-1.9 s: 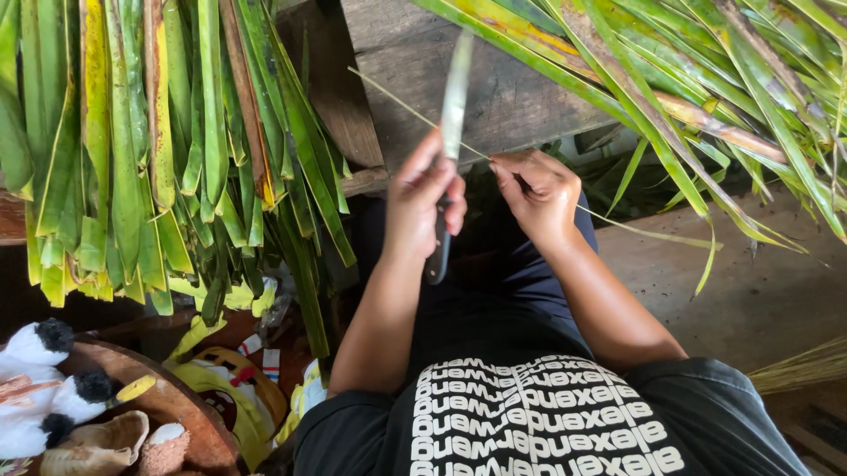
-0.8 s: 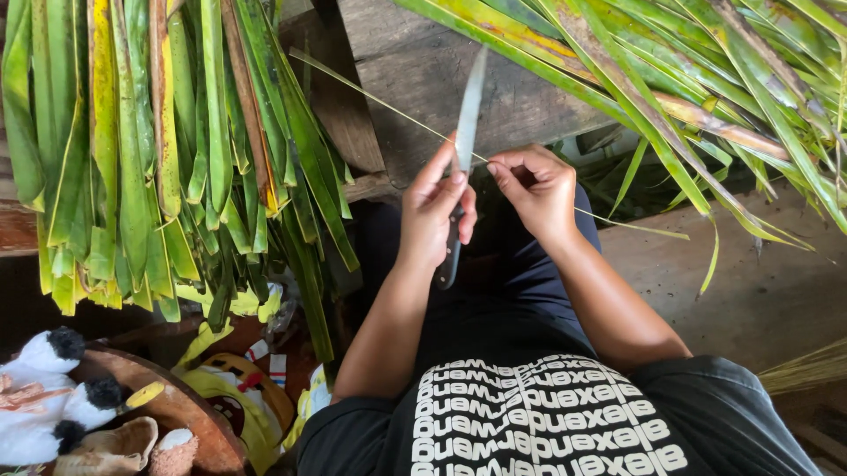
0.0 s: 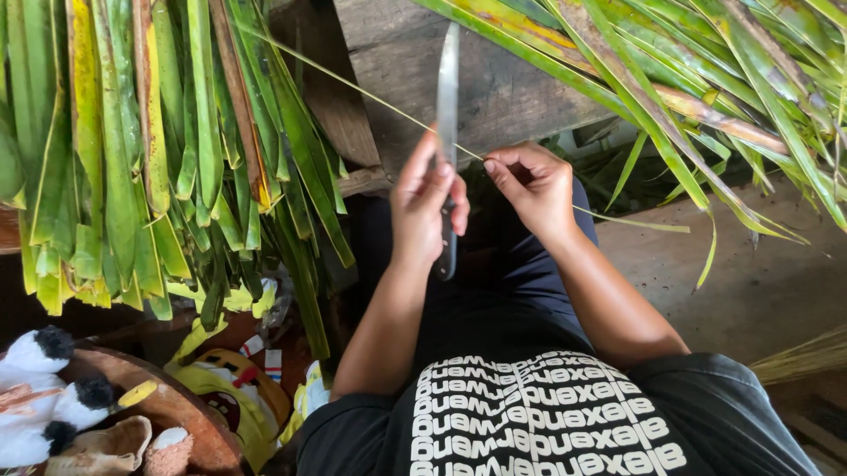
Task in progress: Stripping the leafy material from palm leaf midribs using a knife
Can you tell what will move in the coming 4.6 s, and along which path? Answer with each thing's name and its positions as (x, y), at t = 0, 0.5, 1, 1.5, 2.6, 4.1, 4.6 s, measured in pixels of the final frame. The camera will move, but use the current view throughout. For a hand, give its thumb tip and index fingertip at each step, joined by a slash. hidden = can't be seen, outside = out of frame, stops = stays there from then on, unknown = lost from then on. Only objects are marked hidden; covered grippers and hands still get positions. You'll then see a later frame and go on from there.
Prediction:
black-handled knife: (447, 151) (458, 164) (470, 167) (470, 163) (477, 168) (457, 165) (475, 181)
thin palm leaf midrib: (457, 144) (450, 140) (450, 138) (447, 133) (425, 122) (423, 127) (432, 134)
left hand: (445, 168)/(428, 124) (459, 174)/(446, 131) (469, 180)/(457, 134) (468, 173)/(461, 133) (475, 173)/(470, 134) (458, 172)/(444, 131) (478, 188)/(464, 142)

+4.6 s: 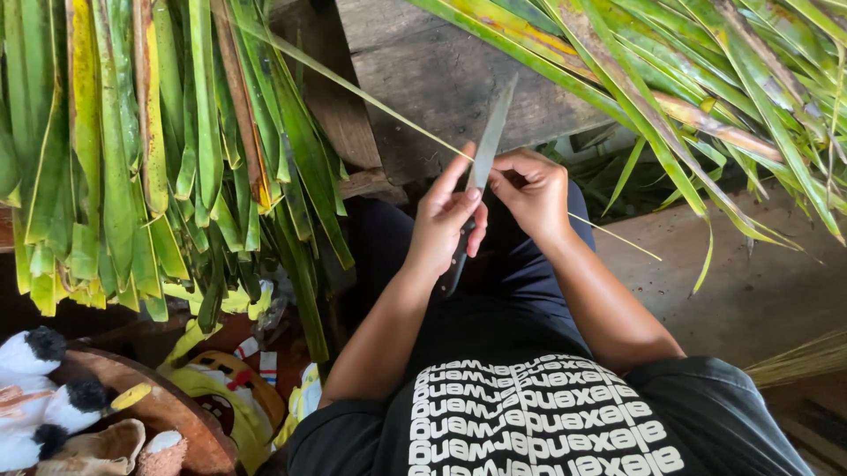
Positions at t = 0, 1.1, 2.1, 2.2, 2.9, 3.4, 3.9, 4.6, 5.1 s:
black-handled knife: (476, 185) (480, 183) (451, 167) (467, 177) (460, 178) (461, 178) (475, 189) (464, 180) (478, 187)
thin palm leaf midrib: (434, 138) (436, 132) (435, 118) (431, 113) (405, 122) (396, 114) (398, 120) (406, 132) (383, 115)
left hand: (479, 192)/(466, 145) (482, 191)/(469, 146) (461, 185)/(435, 138) (468, 187)/(456, 141) (466, 185)/(454, 141) (469, 187)/(454, 142) (482, 197)/(468, 151) (471, 186)/(454, 141) (481, 196)/(468, 150)

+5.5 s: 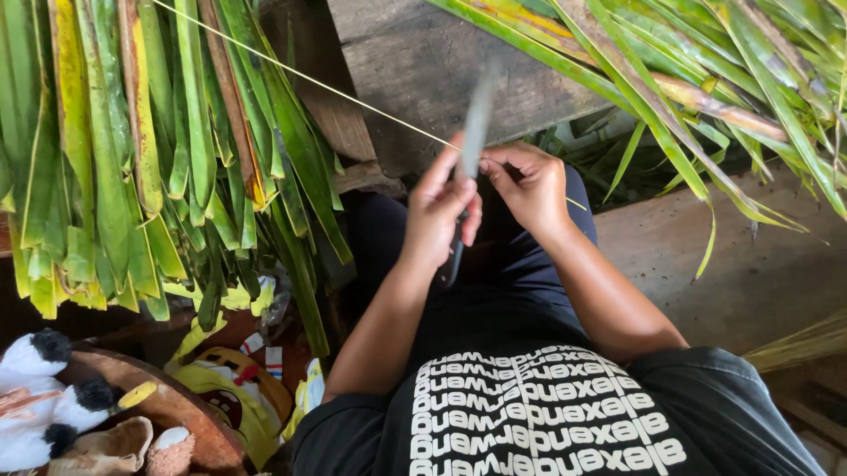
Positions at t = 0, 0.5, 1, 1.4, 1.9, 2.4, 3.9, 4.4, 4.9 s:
black-handled knife: (466, 173) (450, 166) (461, 170) (477, 181) (424, 156) (451, 166) (475, 164) (450, 151) (473, 172)
thin palm leaf midrib: (364, 104) (361, 105) (363, 100) (365, 90) (333, 98) (360, 74) (640, 152) (515, 191) (583, 224)
left hand: (471, 183)/(456, 136) (457, 174)/(439, 129) (468, 179)/(451, 134) (484, 192)/(468, 145) (428, 162)/(410, 123) (456, 175)/(438, 131) (481, 177)/(466, 128) (452, 169)/(442, 129) (475, 183)/(467, 135)
right hand: (484, 164)/(480, 160) (482, 167)/(479, 162) (482, 167)/(479, 161) (488, 176)/(482, 177) (483, 175)/(477, 172) (485, 175)/(479, 170) (505, 155)/(501, 149) (490, 174)/(476, 160) (489, 174)/(480, 174)

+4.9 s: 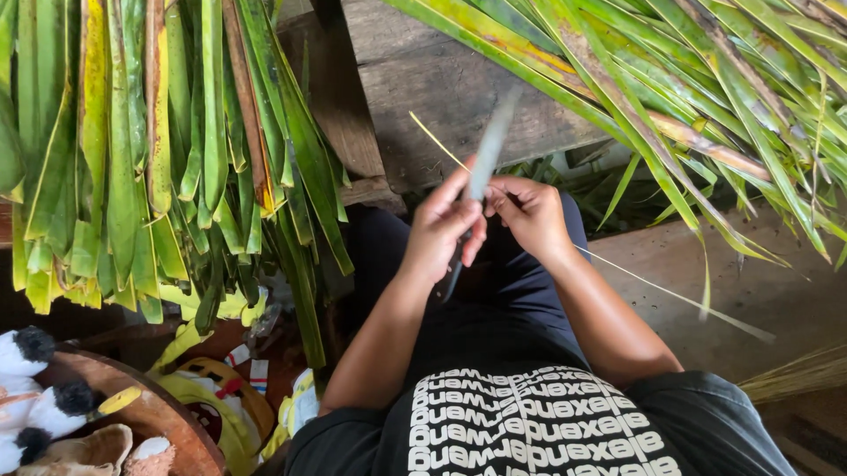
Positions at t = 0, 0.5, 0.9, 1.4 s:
black-handled knife: (475, 193) (450, 177) (432, 169) (478, 198)
thin palm leaf midrib: (580, 249) (594, 251) (601, 257) (578, 244)
left hand: (477, 204)/(471, 158) (455, 186)/(443, 146) (437, 176)/(423, 139) (484, 205)/(471, 159)

